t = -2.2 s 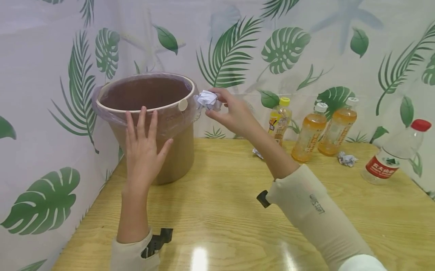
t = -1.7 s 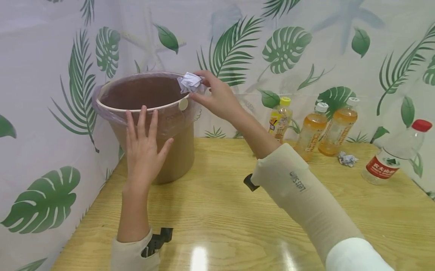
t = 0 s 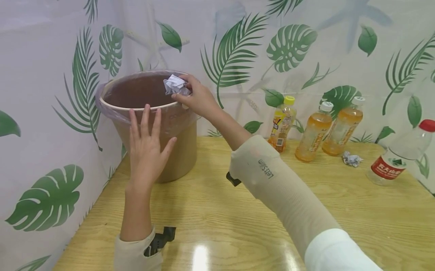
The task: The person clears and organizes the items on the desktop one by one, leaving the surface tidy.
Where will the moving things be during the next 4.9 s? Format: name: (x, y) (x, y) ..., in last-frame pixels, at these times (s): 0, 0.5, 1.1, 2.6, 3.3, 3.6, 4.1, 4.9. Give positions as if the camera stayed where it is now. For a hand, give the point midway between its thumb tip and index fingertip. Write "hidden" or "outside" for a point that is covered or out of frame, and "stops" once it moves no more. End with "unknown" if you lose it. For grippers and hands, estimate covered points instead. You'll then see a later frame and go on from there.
right hand: (187, 92) (187, 92) (194, 90) (271, 140) (270, 150) (269, 151) (267, 151) (268, 155)

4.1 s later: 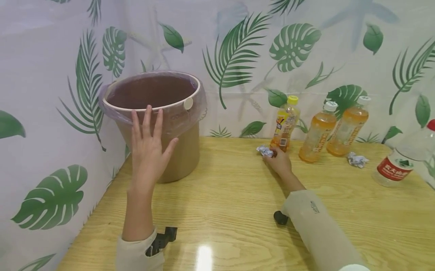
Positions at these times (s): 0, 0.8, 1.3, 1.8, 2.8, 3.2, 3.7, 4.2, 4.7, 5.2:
crumpled white paper ball: (265, 151) (265, 155) (263, 150) (257, 140) (235, 116) (223, 109) (210, 97) (195, 87) (182, 84) (178, 85)
right hand: (270, 152) (270, 155) (269, 150) (262, 141) (242, 119) (233, 112) (221, 102) (208, 94) (196, 91) (192, 93)

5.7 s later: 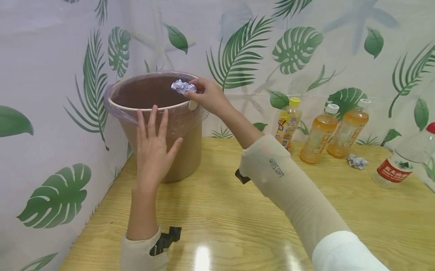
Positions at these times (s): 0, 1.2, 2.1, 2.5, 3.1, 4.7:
right hand: (196, 95) (198, 93) (268, 116) (302, 127) (344, 142) (342, 157)

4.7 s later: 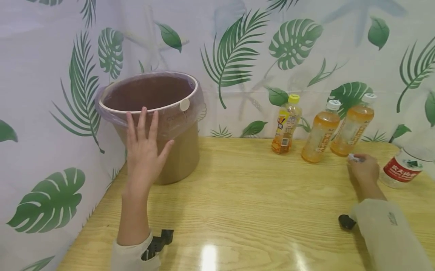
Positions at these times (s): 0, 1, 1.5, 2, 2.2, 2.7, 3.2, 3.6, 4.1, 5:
crumpled white paper ball: (355, 158) (352, 163) (347, 163) (335, 159) (328, 157) (311, 151) (295, 145) (286, 139) (275, 130) (244, 111)
right hand: (346, 155) (346, 159) (342, 159) (331, 156) (325, 154) (309, 148) (296, 143) (288, 137) (278, 130) (251, 114)

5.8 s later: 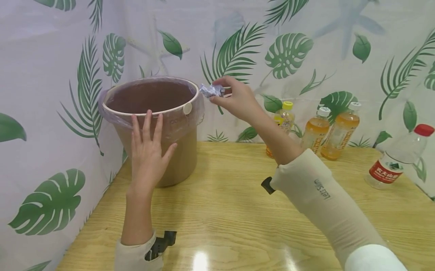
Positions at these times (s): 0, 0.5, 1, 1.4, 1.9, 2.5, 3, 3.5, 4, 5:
crumpled white paper ball: (211, 90) (187, 86) (177, 92) (176, 95) hidden hidden hidden hidden hidden hidden
right hand: (219, 97) (197, 92) (189, 97) (188, 100) (188, 100) (198, 100) (244, 103) (298, 114) (350, 122) (414, 142)

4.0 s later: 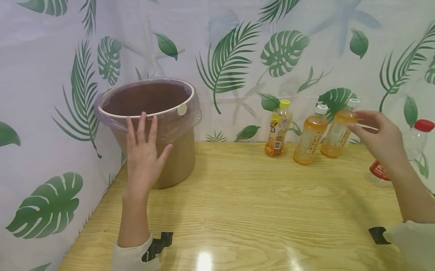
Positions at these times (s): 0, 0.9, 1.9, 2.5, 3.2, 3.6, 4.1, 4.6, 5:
clear water bottle with red cap and label: (406, 147) (406, 147) (398, 155) (384, 156) (344, 150) (327, 145) (304, 138) (279, 127) (262, 108)
right hand: (347, 120) (414, 138) (407, 140) (395, 139) (355, 132) (339, 130) (320, 122) (298, 114) (288, 97)

